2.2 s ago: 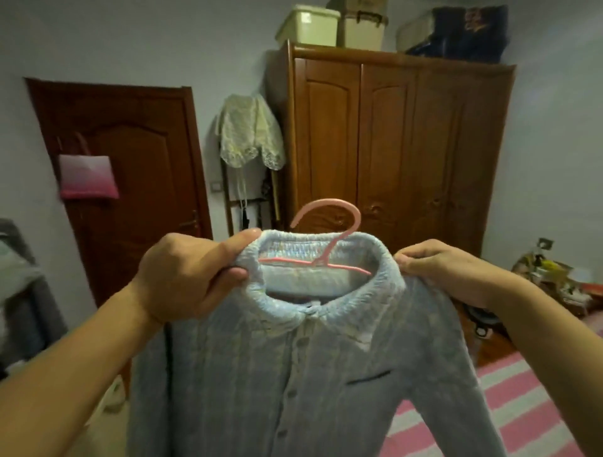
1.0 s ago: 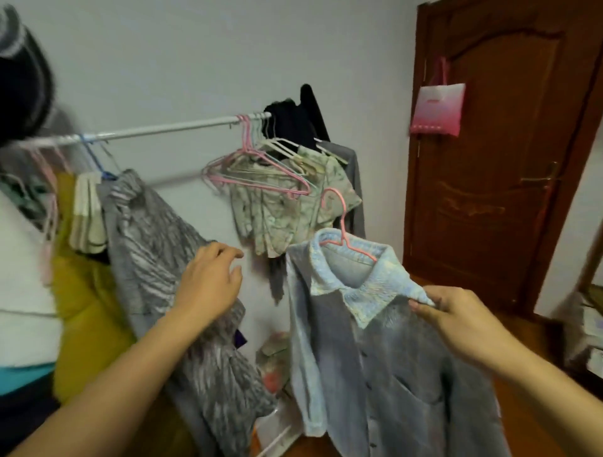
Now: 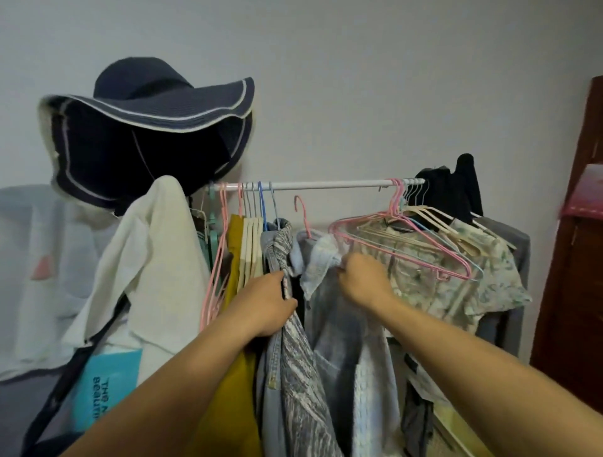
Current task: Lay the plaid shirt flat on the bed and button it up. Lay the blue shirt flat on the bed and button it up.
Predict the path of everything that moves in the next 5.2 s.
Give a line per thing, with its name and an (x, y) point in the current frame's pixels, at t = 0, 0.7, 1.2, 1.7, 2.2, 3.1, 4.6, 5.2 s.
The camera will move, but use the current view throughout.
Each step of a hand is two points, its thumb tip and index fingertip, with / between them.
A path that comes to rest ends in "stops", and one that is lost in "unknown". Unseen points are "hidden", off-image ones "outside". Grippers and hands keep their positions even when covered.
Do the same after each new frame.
light blue plaid shirt: (347, 353) (352, 340) (327, 349) (332, 348) (332, 348) (332, 348) hidden hidden
pink clothes hanger: (308, 231) (328, 217) (288, 222) (290, 221) (290, 221) hidden hidden hidden
pink clothes hanger: (396, 234) (396, 234) (396, 234) (396, 234) (387, 233) (470, 351) hidden hidden
left hand: (298, 295)/(284, 263) (303, 295)/(286, 265) (306, 283)/(290, 270) (306, 276)/(306, 262) (307, 271)/(309, 268) (459, 367)/(470, 369) unknown
right hand: (339, 269)/(344, 274) (349, 261)/(350, 263) (307, 267)/(321, 292) (453, 265)/(461, 250) (435, 263)/(442, 256) (564, 440)/(553, 451) unknown

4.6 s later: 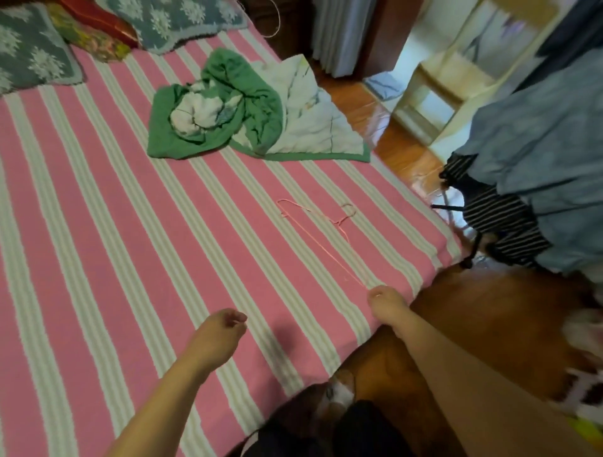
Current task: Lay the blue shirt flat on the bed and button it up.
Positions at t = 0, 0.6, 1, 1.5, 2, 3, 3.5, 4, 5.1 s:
blue tie-dye shirt: (546, 155) (546, 155) (546, 155) (535, 179) (525, 188) (495, 179) (526, 150) (487, 174) (403, 169)
left hand: (241, 321)/(247, 316) outside outside outside outside outside outside outside unknown
right hand: (374, 297)/(370, 298) outside outside outside outside outside outside outside outside

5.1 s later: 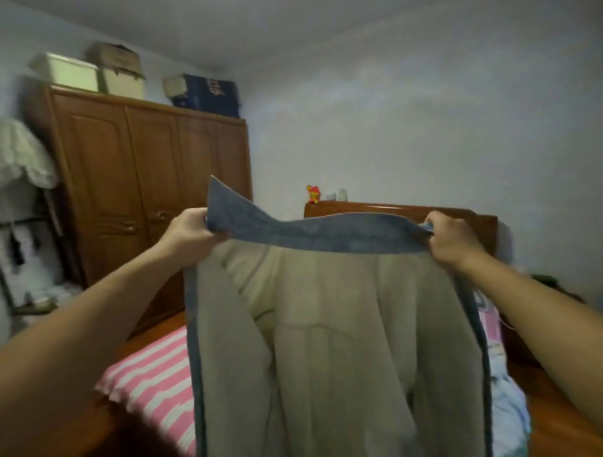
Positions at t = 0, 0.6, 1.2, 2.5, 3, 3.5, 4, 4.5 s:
blue tie-dye shirt: (334, 339) (196, 333) (183, 315) (245, 353) (247, 360) (242, 359) (238, 364) (237, 362)
left hand: (234, 234)/(233, 230) (131, 271)/(130, 273) (165, 271)/(165, 286) (189, 381)/(185, 384) (189, 361)/(190, 361) (172, 386)/(174, 384) (180, 388)/(183, 383) (188, 373)/(188, 373)
right hand: (430, 233)/(429, 236) (243, 257)/(236, 259) (223, 278)/(221, 284) (225, 390)/(231, 395) (222, 394)/(230, 399) (246, 407)/(251, 408) (186, 398)/(185, 393) (259, 427)/(280, 424)

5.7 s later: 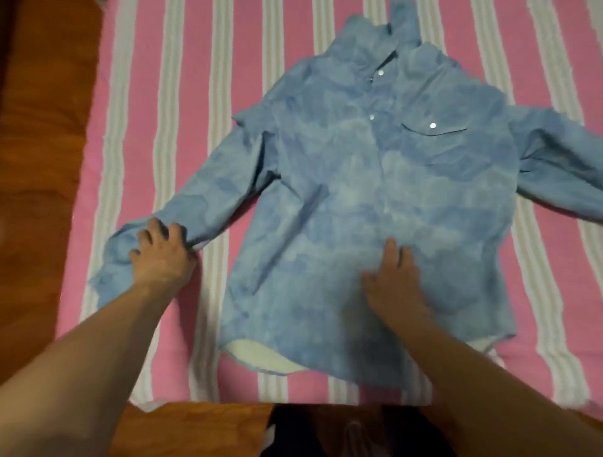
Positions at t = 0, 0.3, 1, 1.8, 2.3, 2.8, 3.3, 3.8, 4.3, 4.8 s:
blue tie-dye shirt: (372, 212) (358, 208) (344, 213) (386, 238) (379, 238) (378, 244) (374, 212) stops
left hand: (188, 253)/(175, 236) (66, 186)/(60, 172) (220, 290)/(213, 284) (299, 349)/(297, 333) (286, 292)/(282, 289) (367, 189)/(385, 184) (341, 150)/(339, 123) (330, 104)/(323, 85) (455, 268)/(444, 246) (470, 261)/(453, 253)
right hand: (372, 285)/(384, 260) (355, 278)/(360, 242) (365, 335)/(369, 279) outside (387, 297)/(382, 297) (389, 308)/(404, 318) (419, 221)/(416, 214) (378, 156)/(391, 131) outside outside

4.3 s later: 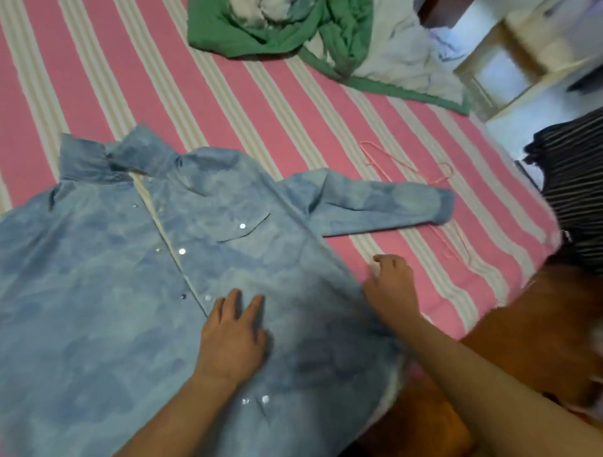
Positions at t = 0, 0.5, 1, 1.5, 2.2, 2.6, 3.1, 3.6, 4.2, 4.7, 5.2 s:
pink clothes hanger: (417, 184) (426, 183) (411, 81) (239, 196) (178, 211) (142, 185) (136, 179) (149, 178) (156, 171) (145, 167) (134, 178)
blue tie-dye shirt: (188, 297) (188, 297) (188, 297) (188, 297) (178, 290) (166, 271) (177, 252) (171, 255) (195, 244) (177, 235) (170, 252)
left hand: (262, 332)/(257, 306) (290, 303)/(279, 298) (311, 303)/(292, 297) (200, 309)/(166, 299) (107, 268)/(108, 287) (119, 246)/(101, 275) (87, 221)/(76, 199) (137, 204)/(140, 197) (115, 224)/(119, 203) (130, 213)/(130, 206) (111, 217)/(113, 227)
right hand: (374, 282)/(375, 269) (444, 238)/(465, 224) (407, 160)/(432, 141) (293, 254)/(298, 226) (253, 220)/(245, 194) (184, 205)/(175, 179) (173, 192)/(177, 167) (177, 224)/(180, 220) (238, 145)/(221, 123) (189, 84)/(201, 108) (173, 185)/(179, 164)

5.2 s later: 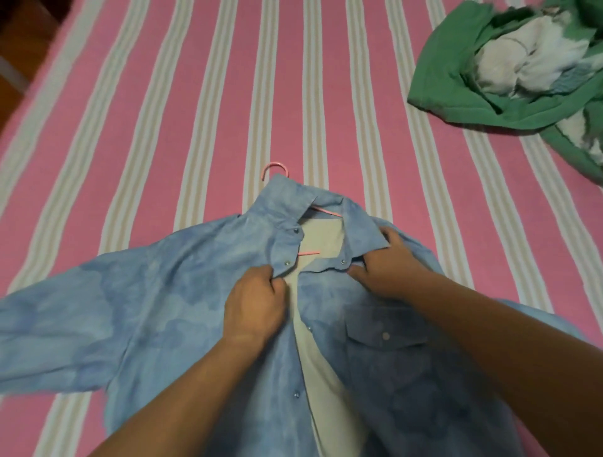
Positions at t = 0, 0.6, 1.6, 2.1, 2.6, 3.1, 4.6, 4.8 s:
pink clothes hanger: (306, 236) (306, 236) (294, 197) (294, 200) (294, 200) (294, 200) hidden hidden
blue tie-dye shirt: (311, 339) (308, 326) (302, 320) (300, 393) outside outside outside outside
left hand: (273, 277)/(271, 288) (262, 290)/(262, 280) (256, 286)/(262, 261) outside/(254, 397) outside outside outside outside
right hand: (345, 263)/(352, 231) (346, 203)/(340, 213) (356, 199)/(355, 190) outside outside outside outside outside

